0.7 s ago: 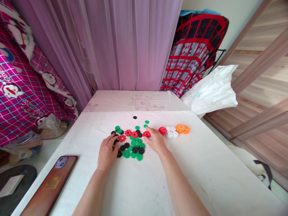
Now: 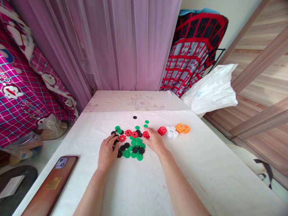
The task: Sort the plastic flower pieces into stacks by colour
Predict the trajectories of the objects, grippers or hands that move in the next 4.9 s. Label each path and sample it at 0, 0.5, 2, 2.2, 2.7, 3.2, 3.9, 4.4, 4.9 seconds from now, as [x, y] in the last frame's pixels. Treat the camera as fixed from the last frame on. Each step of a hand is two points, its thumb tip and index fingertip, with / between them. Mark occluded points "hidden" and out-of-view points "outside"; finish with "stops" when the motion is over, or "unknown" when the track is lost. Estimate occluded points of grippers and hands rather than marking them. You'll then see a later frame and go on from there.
red flower piece: [135, 134] [135, 134] [147, 133] [147, 133] [147, 133] hidden hidden hidden hidden
red flower piece: [128, 133] [128, 133] [128, 133] [128, 133] [128, 133] [128, 132] [150, 132] [147, 133] [147, 133]
right hand: [143, 137]/[142, 128] [144, 136]/[143, 129] [147, 136]/[146, 127] [146, 136]/[146, 128] [146, 135]/[146, 127] [127, 134]/[127, 131] [150, 135]/[151, 126] [147, 136]/[147, 127] [147, 134]/[145, 128]

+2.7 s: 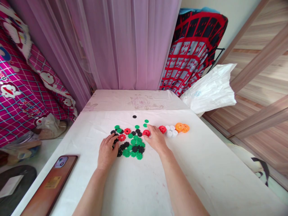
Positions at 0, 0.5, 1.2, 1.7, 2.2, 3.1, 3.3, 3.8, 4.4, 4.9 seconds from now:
red flower piece: [127, 131] [128, 131] [150, 131] [147, 132] [146, 133] hidden hidden hidden hidden hidden
red flower piece: [122, 137] [122, 137] [122, 137] [122, 137] [122, 137] [131, 134] [147, 132] [147, 132] hidden hidden
left hand: [117, 142]/[119, 136] [116, 141]/[117, 136] [116, 141]/[118, 136] [117, 141]/[118, 136] [115, 141]/[118, 136] [111, 141]/[114, 134] [113, 141]/[115, 135] stops
right hand: [146, 135]/[146, 126] [126, 134]/[127, 131] [150, 134]/[151, 126] [147, 135]/[147, 127] [146, 133]/[144, 127] [132, 137]/[132, 128] [147, 134]/[148, 126] [147, 134]/[147, 127] [152, 139]/[150, 138] [146, 144]/[143, 141]

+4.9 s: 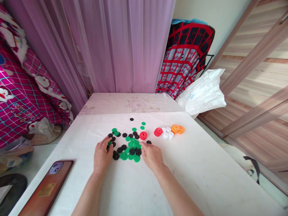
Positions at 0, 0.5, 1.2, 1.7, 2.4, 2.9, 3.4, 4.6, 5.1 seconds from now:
stack of red flower pieces: [143, 136] [144, 135] [149, 132] [151, 130] [153, 127] stops
left hand: [111, 144]/[112, 138] [111, 144]/[112, 138] [111, 144]/[113, 138] [111, 144]/[113, 138] [111, 144]/[113, 138] [111, 144]/[113, 138] [111, 144]/[113, 138] [115, 134]/[110, 128] [126, 138]/[125, 130]
right hand: [143, 146]/[140, 143] [143, 144]/[140, 139] [147, 141]/[145, 136] [151, 138]/[148, 137] [151, 136]/[151, 132] [150, 135]/[148, 131] [151, 135]/[150, 131] [134, 124]/[133, 118] [132, 130]/[128, 127]

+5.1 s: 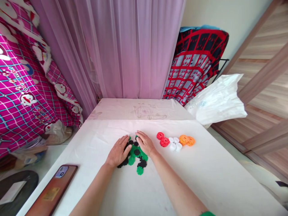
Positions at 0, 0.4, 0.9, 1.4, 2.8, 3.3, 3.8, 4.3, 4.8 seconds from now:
green flower piece: hidden hidden hidden [143, 153] [152, 149] [152, 149] [152, 149] hidden hidden
green flower piece: hidden hidden hidden hidden [149, 164] [149, 163] [149, 165] [153, 149] [152, 148]
left hand: [131, 146]/[130, 137] [142, 167]/[137, 148] [137, 170]/[140, 159] [116, 152]/[118, 146] [117, 149]/[116, 143] stops
right hand: [138, 137]/[134, 134] [146, 148]/[141, 142] [147, 164]/[142, 159] [146, 156]/[146, 151] [150, 166]/[148, 161] [149, 166]/[147, 161] [147, 167]/[146, 161] [153, 151]/[152, 147] [152, 149]/[151, 147]

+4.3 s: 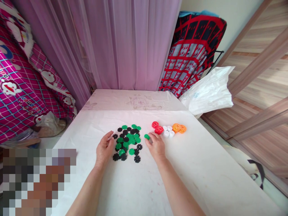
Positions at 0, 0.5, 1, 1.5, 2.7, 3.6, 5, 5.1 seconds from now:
green flower piece: [138, 140] [138, 140] [138, 140] [138, 140] [147, 135] hidden hidden hidden
green flower piece: hidden hidden hidden [136, 136] [136, 136] [136, 136] [147, 135] [147, 135]
right hand: [147, 138]/[146, 135] [146, 137]/[146, 135] [145, 138]/[144, 135] [138, 142]/[137, 139] [147, 137]/[147, 135] [138, 138]/[135, 135] [147, 136]/[147, 134] [147, 136]/[147, 134]

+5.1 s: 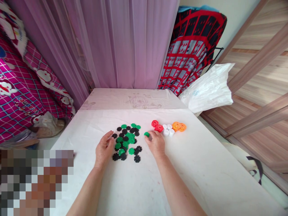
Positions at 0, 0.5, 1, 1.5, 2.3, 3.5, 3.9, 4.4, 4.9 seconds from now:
green flower piece: [131, 151] [131, 151] [131, 151] [132, 150] [147, 134] hidden hidden hidden hidden
green flower piece: hidden hidden hidden hidden hidden [133, 148] [135, 146] [135, 147] [144, 147]
left hand: [113, 137]/[112, 132] [113, 137]/[112, 132] [113, 137]/[112, 132] [113, 137]/[112, 132] [113, 137]/[112, 132] [109, 138]/[109, 132] [116, 146]/[118, 139] stops
right hand: [147, 135]/[147, 133] [147, 136]/[147, 134] [143, 139]/[141, 138] [131, 152]/[131, 150] [147, 135]/[147, 133] [132, 149]/[129, 148] [136, 148]/[133, 146] [132, 149]/[131, 146] [143, 149]/[143, 146]

